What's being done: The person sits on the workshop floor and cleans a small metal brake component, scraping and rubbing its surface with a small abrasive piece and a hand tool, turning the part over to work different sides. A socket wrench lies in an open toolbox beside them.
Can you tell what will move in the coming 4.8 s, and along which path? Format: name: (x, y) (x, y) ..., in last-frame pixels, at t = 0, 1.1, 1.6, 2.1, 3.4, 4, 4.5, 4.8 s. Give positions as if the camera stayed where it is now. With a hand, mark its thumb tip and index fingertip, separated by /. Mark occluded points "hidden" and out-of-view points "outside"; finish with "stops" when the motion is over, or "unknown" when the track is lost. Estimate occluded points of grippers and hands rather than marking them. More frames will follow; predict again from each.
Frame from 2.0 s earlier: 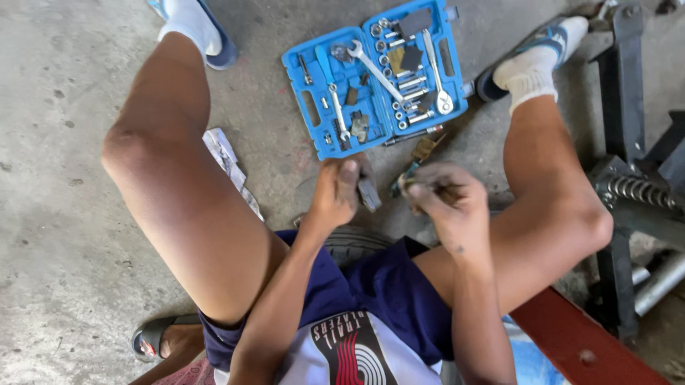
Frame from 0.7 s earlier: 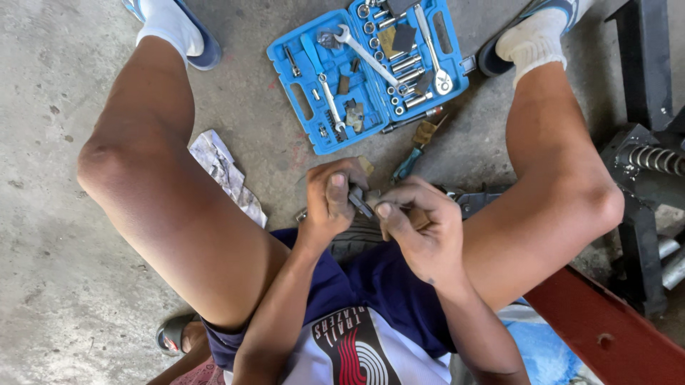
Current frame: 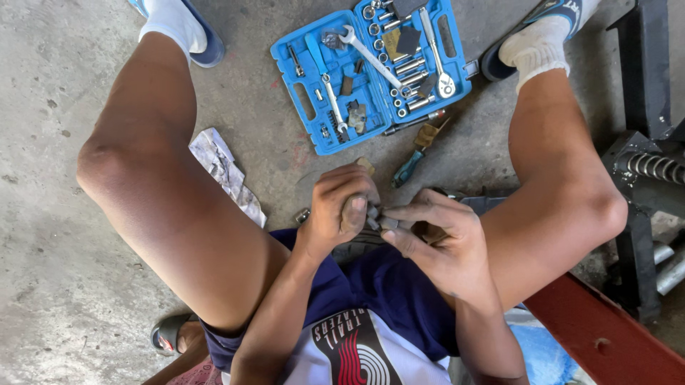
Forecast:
dark gray brake pad: (371, 216) (382, 225) (380, 217) (375, 208) (372, 195) (371, 199) (368, 194) (353, 191)
small folded sandpaper piece: (389, 222) (397, 221) (388, 206) (386, 205) (386, 202) (382, 199) (380, 203) (376, 210)
left hand: (369, 196)/(367, 197) (385, 199)/(376, 204) (376, 183)/(375, 188) (365, 169)/(373, 159) (357, 165)/(363, 154) (357, 168)/(363, 157) (356, 167)/(360, 161) (322, 151)/(329, 152)
right hand: (387, 234)/(388, 210) (398, 232)/(403, 216) (393, 219)/(393, 215) (398, 206)/(394, 201) (400, 202)/(396, 199) (394, 199)/(392, 195) (395, 201)/(389, 198) (387, 216)/(386, 211)

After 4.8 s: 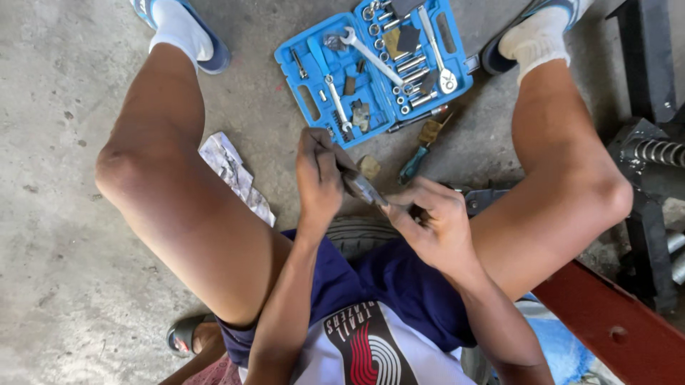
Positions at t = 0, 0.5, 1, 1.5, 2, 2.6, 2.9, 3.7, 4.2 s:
dark gray brake pad: (360, 185) (359, 216) (351, 221) (391, 213) (395, 212) (392, 209) (386, 188) (381, 186) (379, 184)
small folded sandpaper piece: (382, 202) (394, 219) (394, 227) (430, 187) (416, 194) (417, 171) (414, 176) (398, 157) (429, 167)
left hand: (328, 148)/(335, 148) (340, 161)/(344, 165) (348, 154)/(355, 159) (361, 165)/(415, 193) (389, 175)/(399, 187) (394, 162)/(395, 174) (366, 149)/(390, 146) (372, 148)/(400, 154) (377, 152)/(395, 148)
right hand: (394, 207)/(392, 202) (403, 230)/(405, 226) (403, 237)/(411, 231) (437, 188)/(445, 185) (423, 199)/(429, 200) (426, 180)/(431, 185) (421, 181)/(426, 179) (408, 164)/(409, 154) (433, 174)/(438, 174)

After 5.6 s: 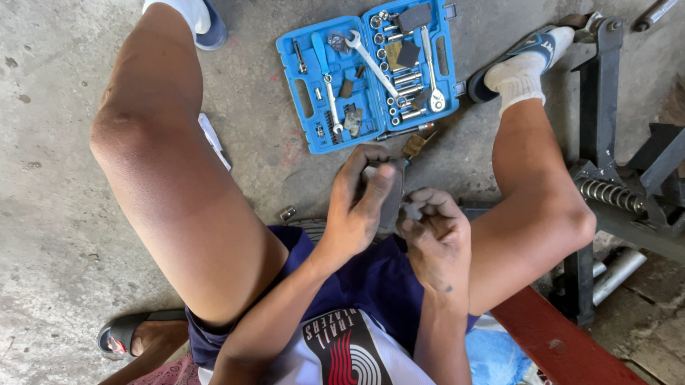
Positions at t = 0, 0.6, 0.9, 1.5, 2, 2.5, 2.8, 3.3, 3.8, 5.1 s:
dark gray brake pad: (387, 192) (394, 196) (394, 195) (390, 196) (379, 194) (368, 189) (371, 186) (356, 184) (365, 186) (343, 190)
small folded sandpaper piece: (411, 212) (420, 202) (421, 200) (407, 215) (393, 203) (380, 205) (381, 201) (370, 209) (378, 184) (367, 230)
left hand: (396, 172)/(390, 159) (421, 209)/(414, 176) (423, 210)/(409, 181) (401, 184)/(401, 165) (377, 172)/(380, 169) (370, 165)/(374, 167) (369, 160)/(370, 168) (354, 159)/(360, 165) (354, 153)/(357, 165) (319, 153)/(333, 161)
right hand: (406, 223)/(419, 196) (417, 220)/(434, 197) (415, 218)/(427, 198) (408, 225)/(415, 221) (399, 206)/(400, 208) (393, 207)/(395, 214) (389, 203)/(393, 210) (381, 205)/(382, 209) (377, 208)/(381, 215) (367, 235)/(373, 237)

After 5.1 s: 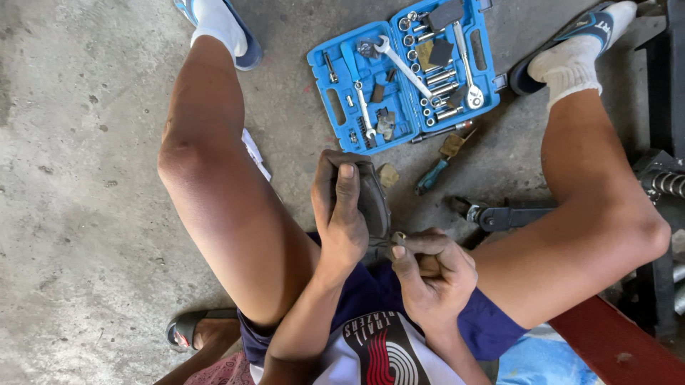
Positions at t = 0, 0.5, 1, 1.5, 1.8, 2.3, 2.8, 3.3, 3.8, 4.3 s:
dark gray brake pad: (371, 201) (411, 213) (420, 217) (423, 199) (414, 195) (416, 199) (411, 216) (432, 222) (415, 204) (418, 197)
small folded sandpaper piece: (398, 238) (445, 209) (445, 213) (434, 191) (423, 197) (428, 194) (469, 213) (488, 204) (464, 235) (448, 197)
left hand: (346, 167)/(361, 173) (431, 226)/(418, 189) (431, 220)/(436, 191) (423, 220)/(432, 151) (416, 211)/(420, 145) (412, 212)/(421, 151) (433, 225)/(416, 184) (449, 227)/(444, 199) (417, 181)/(419, 168) (398, 166)/(403, 168)
right hand: (398, 243)/(405, 246) (447, 216)/(454, 217) (451, 218)/(458, 224) (432, 200)/(440, 212) (433, 198)/(434, 208) (435, 193)/(436, 203) (466, 226)/(475, 225) (491, 208)/(501, 206) (465, 239)/(472, 240) (443, 207)/(447, 215)

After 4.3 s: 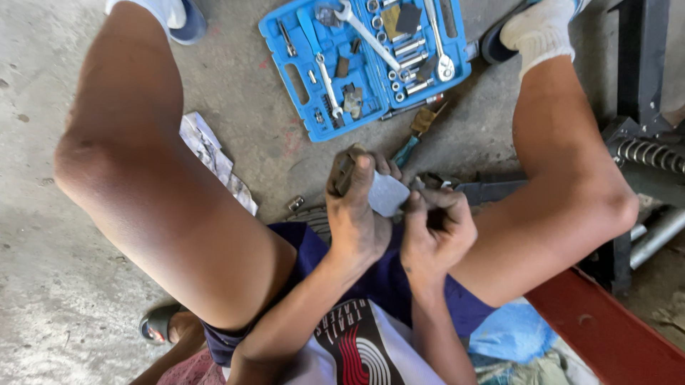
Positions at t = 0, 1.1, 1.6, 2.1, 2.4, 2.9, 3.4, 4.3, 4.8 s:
dark gray brake pad: (383, 192) (367, 202) (373, 189) (364, 196) (365, 194) (353, 213) (364, 231) (378, 223) (382, 215)
small folded sandpaper piece: (416, 187) (389, 225) (389, 200) (374, 208) (371, 206) (408, 218) (380, 200) (395, 190) (395, 182)
left hand: (360, 160)/(366, 161) (351, 192)/(365, 164) (370, 171)/(376, 171) (359, 155)/(364, 161) (361, 158)/(365, 163) (338, 164)/(365, 177) (361, 182)/(372, 192) (378, 174)/(384, 180) (379, 170)/(386, 178)
right hand: (412, 198)/(416, 206) (392, 232)/(399, 236) (390, 200)/(397, 206) (381, 206)/(386, 215) (379, 202)/(385, 211) (407, 230)/(414, 230) (386, 211)/(390, 212) (397, 200)/(401, 202) (399, 193)/(403, 197)

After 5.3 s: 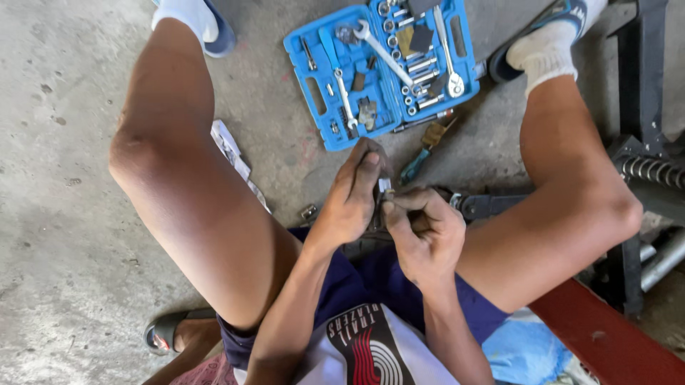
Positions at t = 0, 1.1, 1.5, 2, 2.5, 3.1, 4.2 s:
dark gray brake pad: (382, 192) (388, 213) (387, 203) (379, 198) (379, 197) (386, 203) (377, 204)
small folded sandpaper piece: (387, 197) (420, 223) (399, 230) (397, 223) (399, 227) (397, 223) (391, 232)
left hand: (379, 157)/(388, 170) (365, 160)/(396, 176) (358, 154)/(386, 167) (353, 155)/(375, 166) (352, 149)/(373, 169) (361, 157)/(378, 171) (354, 155)/(375, 166)
right hand: (399, 201)/(401, 203) (425, 227)/(431, 215) (402, 232)/(411, 231) (404, 224)/(411, 227) (403, 231)/(408, 229) (401, 230)/(408, 233) (395, 233)/(401, 231)

